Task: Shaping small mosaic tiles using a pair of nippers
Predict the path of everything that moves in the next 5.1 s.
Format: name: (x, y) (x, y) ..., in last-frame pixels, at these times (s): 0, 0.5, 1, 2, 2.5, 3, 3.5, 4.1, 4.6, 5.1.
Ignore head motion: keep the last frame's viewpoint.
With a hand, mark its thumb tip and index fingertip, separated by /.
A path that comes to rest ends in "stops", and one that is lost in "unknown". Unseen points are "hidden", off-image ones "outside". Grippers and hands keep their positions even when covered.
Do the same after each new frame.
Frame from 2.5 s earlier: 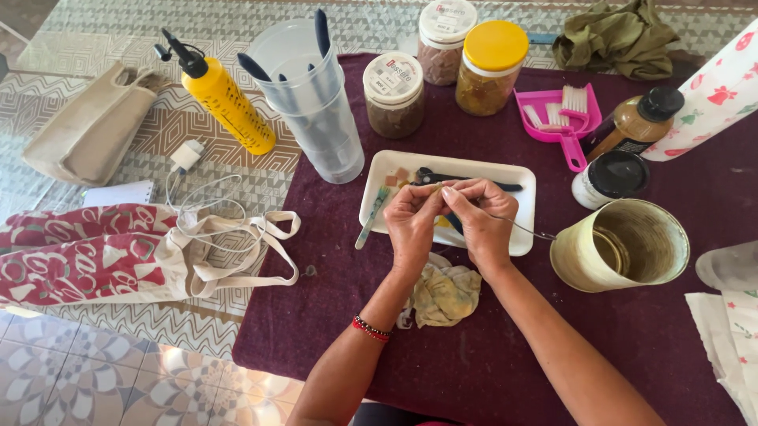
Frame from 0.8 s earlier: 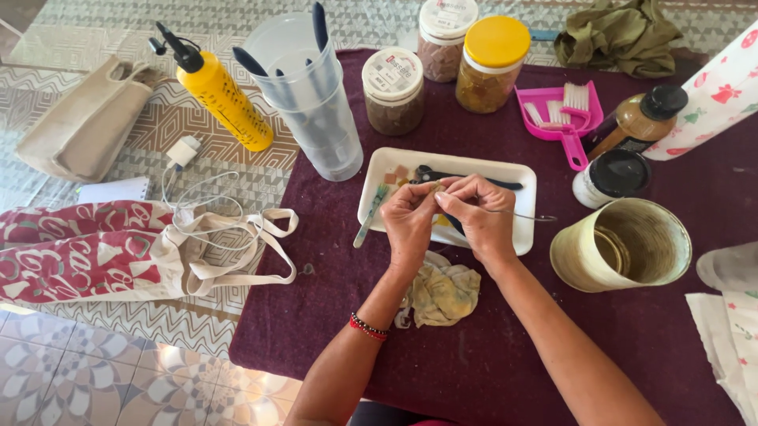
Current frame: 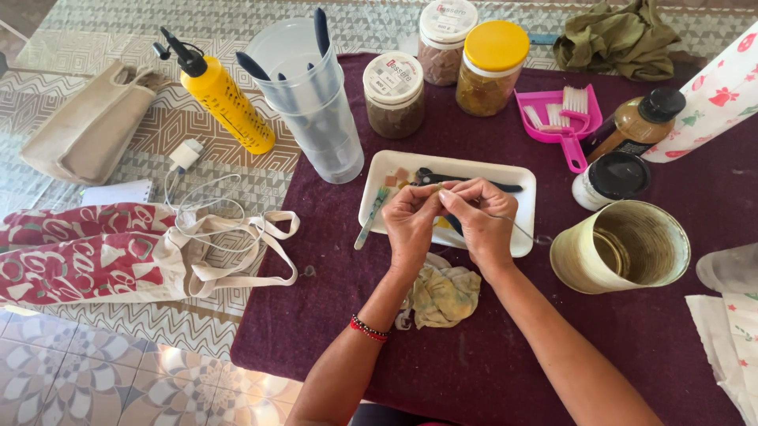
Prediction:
thin metal wire with looped end: (505, 218) (503, 223) (505, 221) (521, 209) (520, 210) (511, 211) (504, 226) (510, 223) (506, 228) (512, 221)
left hand: (442, 190)/(437, 187) (438, 194)/(433, 190) (442, 191)/(435, 190) (446, 189)/(451, 179) (443, 190)/(443, 172) (447, 190)/(444, 183) (439, 185)/(434, 176) (446, 190)/(431, 165) (444, 192)/(440, 171) (447, 191)/(446, 169)
right hand: (436, 192)/(448, 201) (435, 193)/(445, 206) (439, 189)/(449, 204) (465, 175)/(476, 185) (465, 175)/(475, 186) (473, 167)/(474, 172) (444, 180)/(442, 182) (449, 178)/(449, 184) (449, 180)/(445, 195) (459, 179)/(455, 194)

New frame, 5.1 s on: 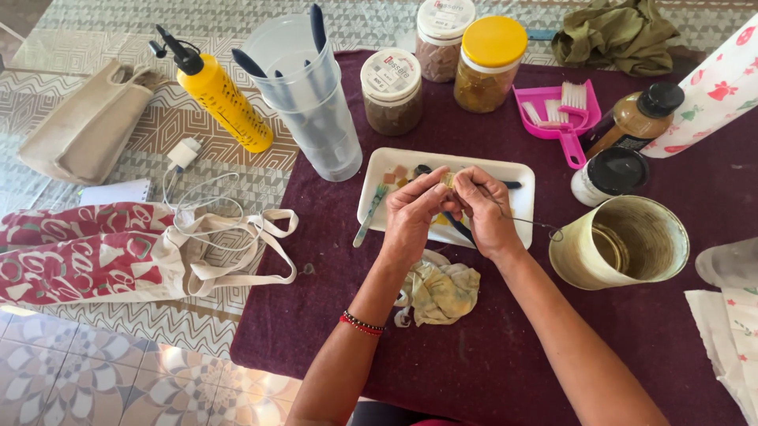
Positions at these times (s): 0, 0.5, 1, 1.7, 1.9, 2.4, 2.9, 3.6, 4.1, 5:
thin metal wire with looped end: (512, 218) (514, 216) (509, 214) (516, 217) (514, 218) (515, 219) (514, 202) (503, 207) stops
left hand: (446, 188)/(445, 166) (448, 188)/(447, 169) (449, 186)/(442, 163) (448, 186)/(440, 166) (446, 185)/(437, 164) (439, 182)/(438, 176) (441, 184)/(439, 174) (444, 186)/(441, 185) stops
right hand: (458, 176)/(454, 191) (462, 174)/(459, 191) (463, 171)/(454, 179) (498, 157)/(458, 168) (496, 163)/(457, 151) (466, 168)/(460, 155) (458, 174)/(466, 170) (445, 181)/(458, 187) stops

